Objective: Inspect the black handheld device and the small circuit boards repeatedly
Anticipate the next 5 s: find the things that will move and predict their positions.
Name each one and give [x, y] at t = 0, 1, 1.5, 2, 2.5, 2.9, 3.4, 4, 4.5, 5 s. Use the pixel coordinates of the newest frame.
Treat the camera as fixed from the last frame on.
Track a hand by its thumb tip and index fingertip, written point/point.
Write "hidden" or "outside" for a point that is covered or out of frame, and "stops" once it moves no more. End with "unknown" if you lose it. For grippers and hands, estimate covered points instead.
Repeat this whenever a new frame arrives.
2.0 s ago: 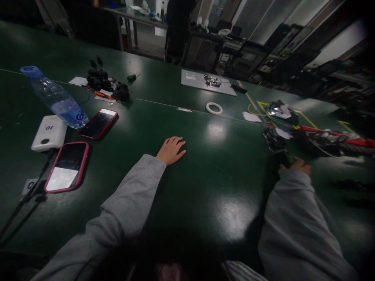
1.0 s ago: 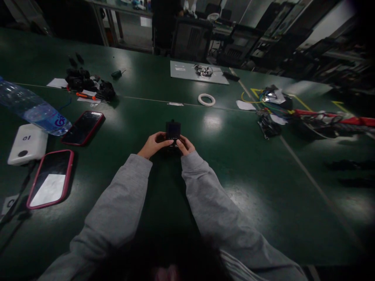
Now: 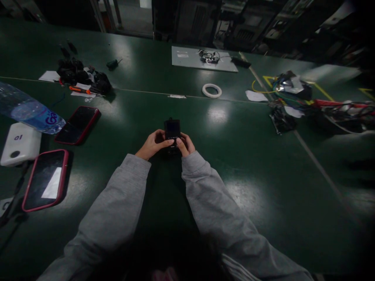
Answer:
black handheld device casing: [172, 133] [169, 141] [167, 140] [168, 139] [168, 140] [168, 138] [175, 136] [183, 134] [183, 134] [180, 134]
left hand: [173, 142]/[167, 137] [156, 129]/[150, 138] [157, 129]/[151, 137] [157, 129]/[152, 137] [157, 129]/[151, 137] [157, 128]/[153, 137] [156, 130]/[152, 138] [162, 133]/[155, 142] [164, 137]/[157, 144] [168, 133]/[163, 139]
right hand: [177, 139]/[176, 133] [175, 140]/[168, 140] [174, 141]/[169, 134] [176, 140]/[171, 133] [175, 141]/[170, 134] [176, 141]/[171, 133] [184, 136]/[178, 135] [192, 131]/[182, 133] [192, 131]/[181, 133] [188, 133]/[181, 133]

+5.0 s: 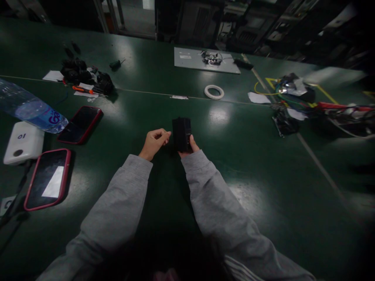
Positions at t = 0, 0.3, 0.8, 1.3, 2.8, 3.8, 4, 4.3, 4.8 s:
black handheld device casing: [182, 135] [177, 133] [175, 132] [176, 131] [167, 138] [157, 137] [162, 137] [166, 139] [184, 133]
left hand: [171, 134]/[166, 140] [176, 136]/[169, 127] [174, 137]/[168, 127] [171, 132]/[167, 125] [150, 122]/[171, 125] [143, 121]/[168, 126] [144, 122]/[170, 131] [144, 122]/[170, 126] [141, 121]/[161, 118]
right hand: [191, 134]/[183, 134] [180, 141]/[180, 133] [181, 140]/[180, 131] [186, 137]/[176, 137] [164, 150]/[173, 133] [155, 161]/[163, 138] [157, 158]/[170, 137] [165, 151]/[175, 131] [185, 141]/[191, 131]

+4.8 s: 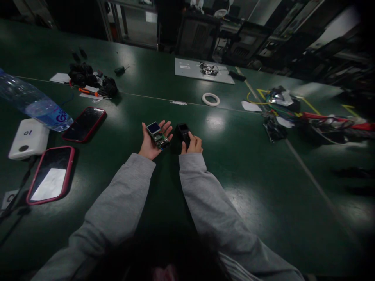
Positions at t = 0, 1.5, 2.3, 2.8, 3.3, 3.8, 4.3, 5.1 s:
green circuit board with small screen: [158, 136] [167, 138] [165, 138] [165, 138] [164, 138] [164, 138] [163, 137] [161, 137]
left hand: [144, 122]/[163, 120] [156, 122]/[174, 124] [154, 122]/[173, 124] [153, 122]/[172, 124] [153, 122]/[172, 124] [153, 122]/[172, 125] [151, 123]/[171, 127] [150, 123]/[167, 126]
right hand: [184, 142]/[190, 133] [172, 146]/[171, 139] [169, 147]/[165, 141] [169, 147]/[166, 139] [171, 146]/[169, 137] [170, 146]/[168, 137] [167, 148]/[163, 142] [180, 145]/[179, 133]

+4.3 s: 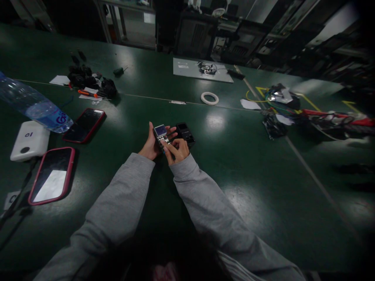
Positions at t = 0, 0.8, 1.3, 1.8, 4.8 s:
left hand: [150, 123]/[169, 126] [148, 123]/[166, 125] [144, 121]/[162, 124] [145, 120]/[163, 124] [142, 121]/[159, 122]
right hand: [166, 148]/[162, 141] [179, 144]/[178, 133] [183, 145]/[190, 133] unknown

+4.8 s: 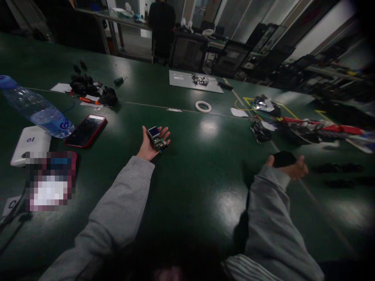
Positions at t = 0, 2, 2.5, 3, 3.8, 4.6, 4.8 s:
black handheld device casing: hidden [278, 159] [248, 153] [233, 150] [182, 141] [176, 142] [175, 141]
green circuit board with small screen: [156, 139] hidden hidden [237, 149] [184, 139] [175, 139] [175, 139]
left hand: [144, 126]/[160, 127] [154, 125]/[171, 128] [155, 125]/[172, 129] [156, 126]/[169, 128] [174, 138]/[174, 134] [178, 143]/[175, 140] [178, 143]/[175, 139]

